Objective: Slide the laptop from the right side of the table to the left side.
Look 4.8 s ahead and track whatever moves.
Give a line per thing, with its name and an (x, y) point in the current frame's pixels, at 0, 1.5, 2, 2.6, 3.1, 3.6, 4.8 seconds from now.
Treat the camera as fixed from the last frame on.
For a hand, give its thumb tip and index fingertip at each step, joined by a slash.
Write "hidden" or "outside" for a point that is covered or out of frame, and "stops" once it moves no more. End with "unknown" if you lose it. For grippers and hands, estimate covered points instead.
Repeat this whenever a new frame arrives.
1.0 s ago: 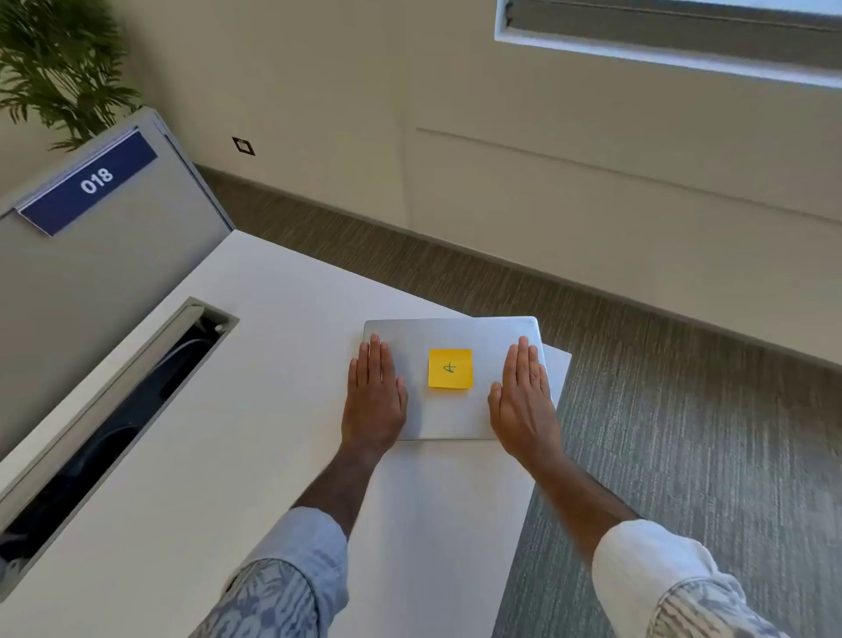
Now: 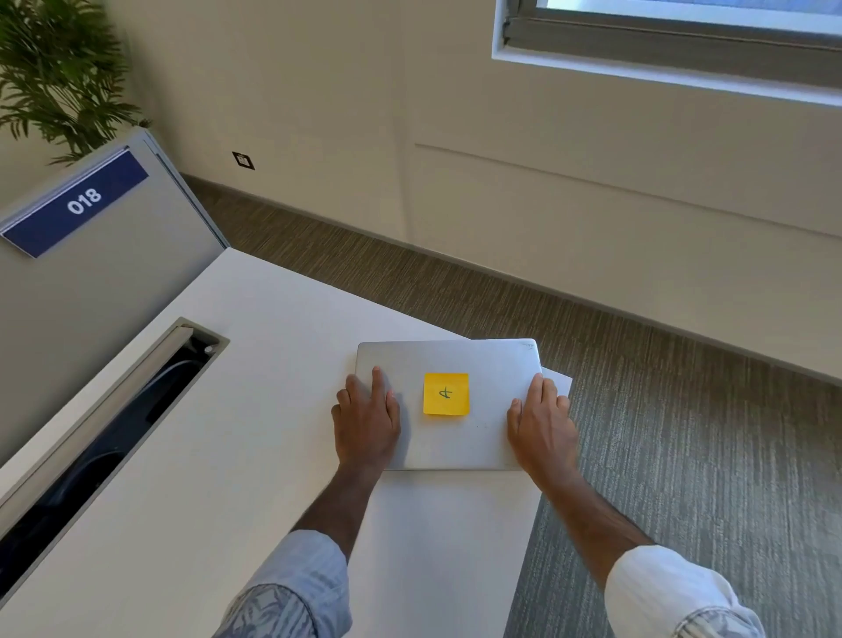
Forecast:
silver laptop with yellow sticky note: (447, 401) (453, 412) (448, 409) (433, 404) (367, 421) (258, 470) outside
left hand: (388, 399)/(373, 381) (398, 393)/(376, 371) (385, 393)/(366, 365) (365, 390)/(342, 363) (288, 418)/(261, 390) (162, 486)/(128, 461) outside
right hand: (518, 408)/(541, 388) (513, 396)/(547, 377) (511, 386)/(543, 359) (497, 378)/(529, 349) (431, 382)/(462, 348) (323, 415)/(356, 370) outside/(45, 565)

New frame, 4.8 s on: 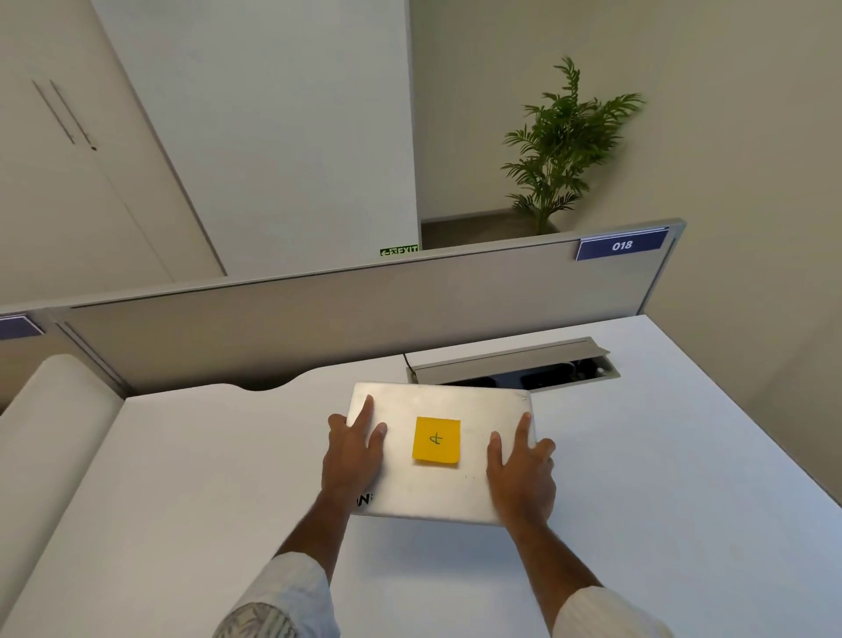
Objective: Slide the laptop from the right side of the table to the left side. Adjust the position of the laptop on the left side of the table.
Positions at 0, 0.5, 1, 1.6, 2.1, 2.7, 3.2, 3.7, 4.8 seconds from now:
silver laptop with yellow sticky note: (438, 450) (404, 500) (403, 522) (404, 523) (403, 524) (402, 526) (405, 523) (402, 509) (400, 524)
left hand: (379, 424)/(364, 398) (348, 471)/(338, 443) (351, 493)/(342, 462) (352, 494)/(343, 463) (350, 496)/(342, 473) (366, 495)/(340, 471) (377, 489)/(339, 458) (370, 479)/(326, 451) (361, 514)/(313, 493)
right hand: (497, 436)/(532, 418) (460, 492)/(496, 476) (457, 522)/(493, 508) (456, 530)/(490, 515) (455, 530)/(489, 517) (454, 528)/(490, 515) (458, 523)/(494, 512) (460, 503)/(493, 484) (452, 497)/(478, 472)

